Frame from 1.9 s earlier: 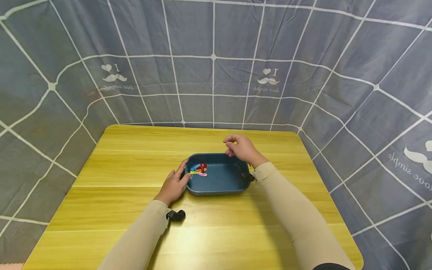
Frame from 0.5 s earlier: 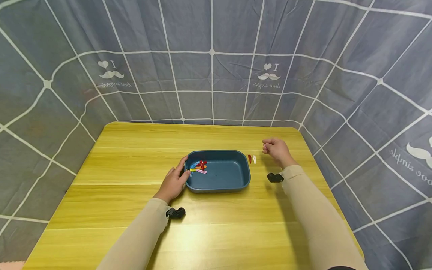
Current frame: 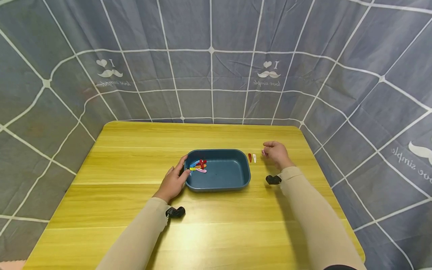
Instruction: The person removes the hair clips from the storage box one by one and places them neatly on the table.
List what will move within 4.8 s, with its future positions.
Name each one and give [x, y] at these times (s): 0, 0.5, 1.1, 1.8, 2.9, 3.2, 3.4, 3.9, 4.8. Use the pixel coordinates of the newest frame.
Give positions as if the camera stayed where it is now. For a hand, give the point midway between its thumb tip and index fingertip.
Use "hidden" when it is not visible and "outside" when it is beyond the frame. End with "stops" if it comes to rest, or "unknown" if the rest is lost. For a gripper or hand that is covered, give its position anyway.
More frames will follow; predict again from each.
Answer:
right hand: [263, 146] [259, 151] [258, 154] [256, 159] [257, 157] [257, 151] [243, 144] [204, 158] [197, 164]

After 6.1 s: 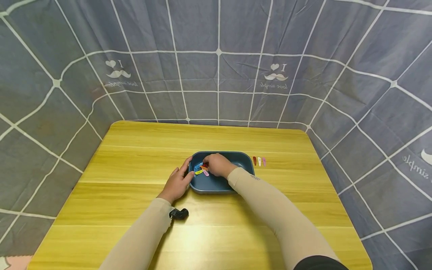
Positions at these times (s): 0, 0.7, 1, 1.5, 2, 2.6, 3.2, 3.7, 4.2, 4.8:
red hair clip: [205, 164] [206, 160] [210, 156] [223, 146] [246, 137] [270, 145] [269, 155] [269, 158] stops
right hand: [204, 166] [204, 160] [208, 155] [220, 147] [244, 138] [268, 146] [268, 156] [267, 159] stops

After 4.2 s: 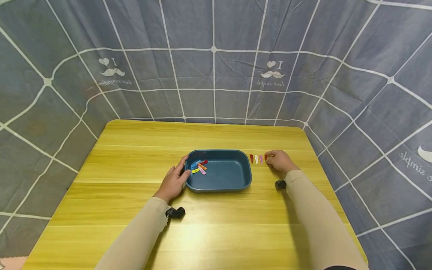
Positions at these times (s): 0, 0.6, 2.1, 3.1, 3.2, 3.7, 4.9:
right hand: [264, 158] [263, 158] [264, 159] [231, 145] [226, 146] [199, 159] [192, 168]

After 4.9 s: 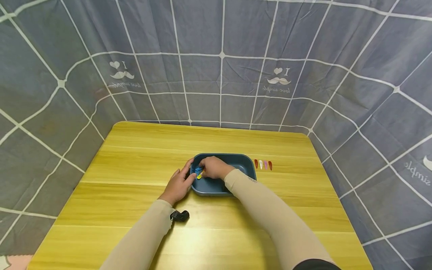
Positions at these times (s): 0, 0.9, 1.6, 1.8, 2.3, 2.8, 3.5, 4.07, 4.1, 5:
light pink hair clip: hidden [205, 174] [204, 172] [205, 173] [206, 171] [208, 169] [220, 155] [242, 146] [244, 146] [278, 156]
right hand: [198, 171] [201, 173] [201, 172] [203, 172] [204, 172] [205, 169] [216, 155] [237, 146] [238, 146] [275, 155]

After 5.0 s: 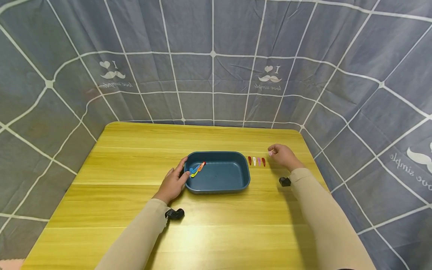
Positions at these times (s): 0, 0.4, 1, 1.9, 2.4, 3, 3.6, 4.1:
right hand: [267, 152] [268, 157] [265, 161] stops

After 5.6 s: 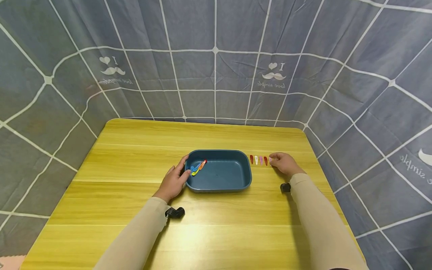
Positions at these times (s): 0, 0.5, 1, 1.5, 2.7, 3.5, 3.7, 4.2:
right hand: [268, 160] [268, 159] [266, 150] [223, 152] [192, 170] [198, 169] [198, 169] [196, 173]

